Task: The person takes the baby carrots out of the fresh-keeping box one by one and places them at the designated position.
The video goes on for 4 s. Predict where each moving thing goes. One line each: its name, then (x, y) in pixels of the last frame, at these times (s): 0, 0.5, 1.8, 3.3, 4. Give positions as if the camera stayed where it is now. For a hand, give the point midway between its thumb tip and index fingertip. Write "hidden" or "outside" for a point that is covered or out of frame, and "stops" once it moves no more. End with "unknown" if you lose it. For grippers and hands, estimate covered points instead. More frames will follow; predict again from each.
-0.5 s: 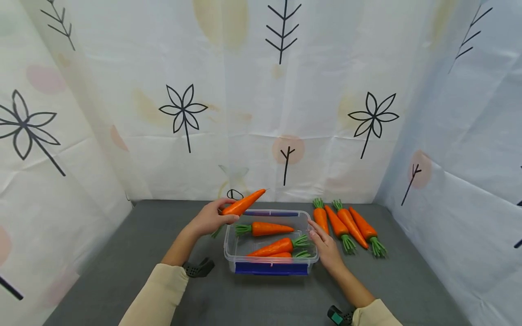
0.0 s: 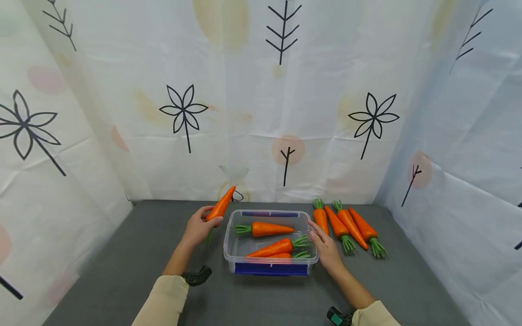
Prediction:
orange carrot with green top: (219, 208) (213, 216) (206, 213) (193, 215) (193, 215)
left hand: (216, 213) (209, 222) (212, 208) (269, 227) (266, 237)

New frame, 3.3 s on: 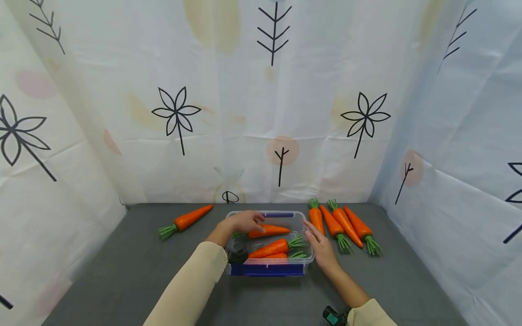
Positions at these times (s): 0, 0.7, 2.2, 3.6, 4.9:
orange carrot with green top: (264, 231) (265, 236) (243, 203) (206, 223) (202, 223)
left hand: (264, 227) (262, 238) (240, 208) (202, 227) (200, 220)

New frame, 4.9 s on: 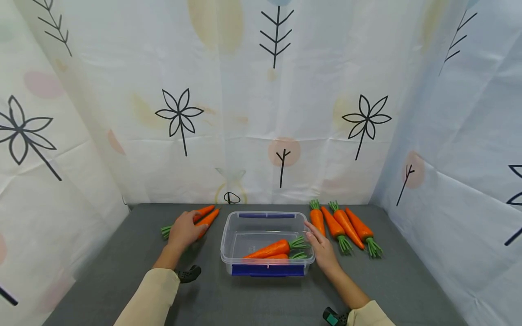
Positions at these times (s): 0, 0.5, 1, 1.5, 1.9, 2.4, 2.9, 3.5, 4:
orange carrot with green top: (273, 248) (273, 248) (273, 248) (273, 248) (273, 248) (273, 248) (276, 247) (274, 241) (269, 231)
left hand: (202, 220) (216, 207) (242, 208) (261, 221) (270, 234) (271, 246) (274, 250) (272, 243) (266, 233)

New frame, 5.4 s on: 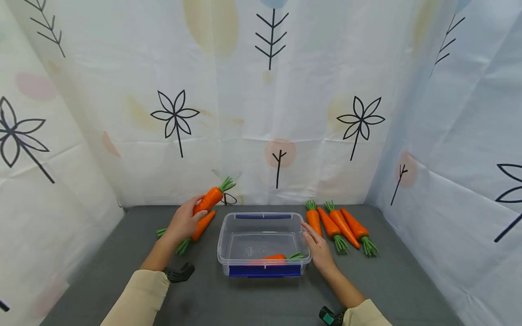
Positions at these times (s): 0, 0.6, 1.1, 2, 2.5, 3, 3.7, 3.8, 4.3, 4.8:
orange carrot with green top: (208, 201) (187, 212) (173, 213) (163, 221) (163, 221) (163, 222) (167, 223) stops
left hand: (203, 204) (181, 217) (166, 219) (152, 226) (152, 227) (153, 228) (155, 229) (154, 229) (161, 219) (187, 212)

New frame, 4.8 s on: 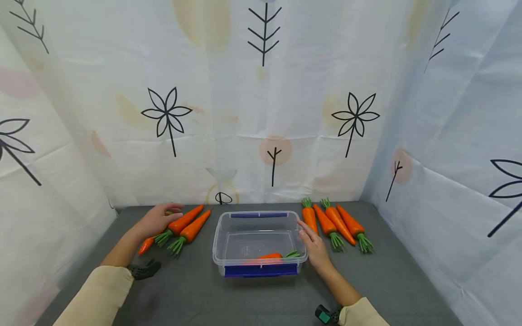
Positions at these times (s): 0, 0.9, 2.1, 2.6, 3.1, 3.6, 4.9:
orange carrot with green top: (267, 257) (267, 257) (267, 257) (268, 258) (266, 254) (254, 237) (193, 208)
left hand: (181, 213) (229, 219) (262, 257) (261, 262) (260, 256) (249, 239) (186, 214)

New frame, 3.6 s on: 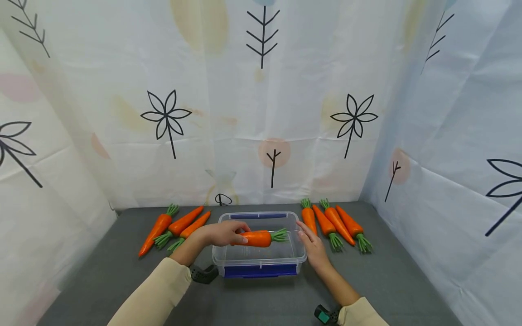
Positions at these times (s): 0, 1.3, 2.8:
orange carrot with green top: (254, 238) (193, 209) (141, 232)
left hand: (248, 240) (186, 215) (134, 238)

